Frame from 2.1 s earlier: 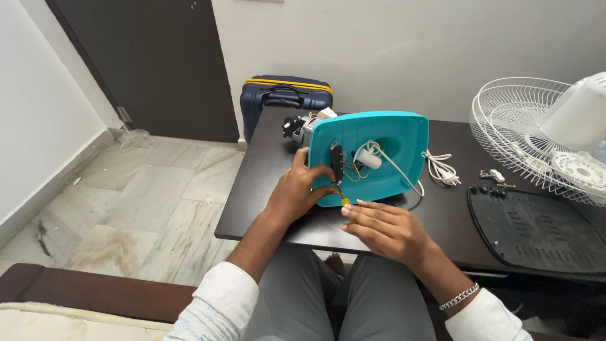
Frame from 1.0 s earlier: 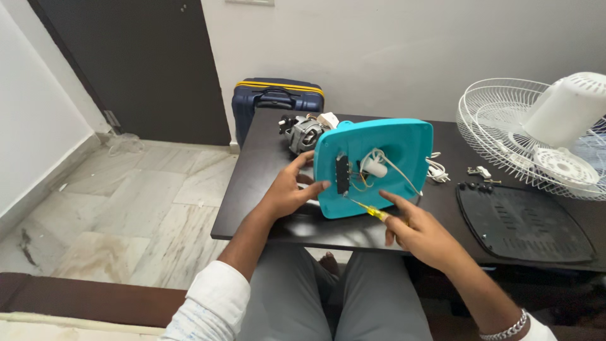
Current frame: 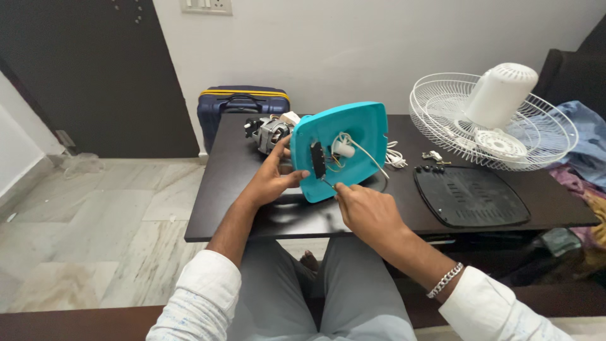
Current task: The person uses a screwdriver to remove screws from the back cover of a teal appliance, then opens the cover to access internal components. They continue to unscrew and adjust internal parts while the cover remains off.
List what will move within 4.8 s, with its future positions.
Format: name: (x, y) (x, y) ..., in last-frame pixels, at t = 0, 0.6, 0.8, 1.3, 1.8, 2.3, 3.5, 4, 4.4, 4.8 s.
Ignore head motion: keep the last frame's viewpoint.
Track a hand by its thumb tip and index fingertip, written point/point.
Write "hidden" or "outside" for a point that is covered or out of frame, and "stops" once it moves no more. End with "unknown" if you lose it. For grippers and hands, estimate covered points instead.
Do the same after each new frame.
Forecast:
yellow-handled screwdriver: (334, 189) (346, 203) (349, 201) (339, 198) (348, 202) (331, 188) (329, 185) (348, 203) stops
right hand: (338, 196)/(339, 186) (338, 191)/(326, 193) (336, 190)/(324, 193) (335, 200)/(336, 193) (337, 190)/(324, 197) (340, 196)/(334, 188) (335, 198)/(338, 195) (336, 193)/(338, 183) (339, 188)/(324, 195) (342, 191)/(326, 196)

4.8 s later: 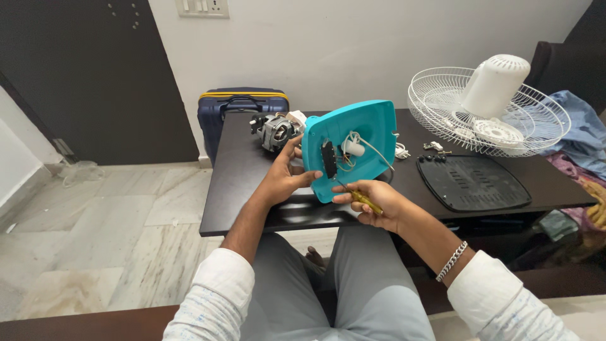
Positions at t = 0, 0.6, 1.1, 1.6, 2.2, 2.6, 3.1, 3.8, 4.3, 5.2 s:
yellow-handled screwdriver: (360, 196) (361, 196) (360, 196) (358, 197) (348, 186) (340, 185) (346, 185) (361, 202) (362, 199) (340, 180)
right hand: (352, 186)/(336, 191) (353, 184)/(338, 188) (352, 185)/(338, 188) (351, 185)/(337, 189) (347, 188)/(343, 193) (347, 202)/(348, 186) (351, 188)/(340, 183) (349, 190)/(333, 198) (349, 184)/(336, 186) (347, 197)/(354, 192)

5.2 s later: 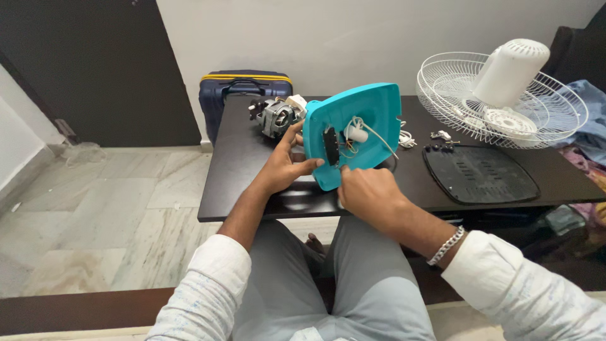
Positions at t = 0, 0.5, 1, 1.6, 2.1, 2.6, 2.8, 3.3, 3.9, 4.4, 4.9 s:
yellow-handled screwdriver: (341, 170) (378, 191) (368, 196) (356, 196) (354, 196) (345, 180) (338, 172) (340, 173) (377, 196) (358, 198) (350, 193)
left hand: (321, 165)/(308, 121) (316, 163)/(303, 121) (317, 164)/(303, 120) (317, 167)/(304, 122) (317, 167)/(302, 123) (314, 164)/(302, 121) (315, 165)/(302, 120) (317, 165)/(302, 121) (309, 162)/(298, 120) stops
right hand: (347, 187)/(354, 182) (379, 175)/(370, 171) (363, 180)/(357, 188) (347, 180)/(339, 183) (347, 182)/(339, 182) (345, 177)/(337, 182) (348, 181)/(352, 186) (347, 189)/(355, 187) (374, 176)/(356, 181) (350, 181)/(333, 186) (343, 178)/(333, 181)

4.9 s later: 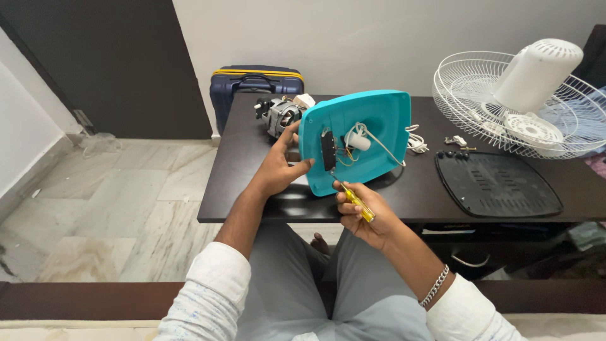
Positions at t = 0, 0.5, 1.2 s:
yellow-handled screwdriver: (354, 199) (355, 199) (342, 177)
right hand: (348, 183)/(338, 186) (347, 182)/(338, 185) (348, 181)/(356, 190)

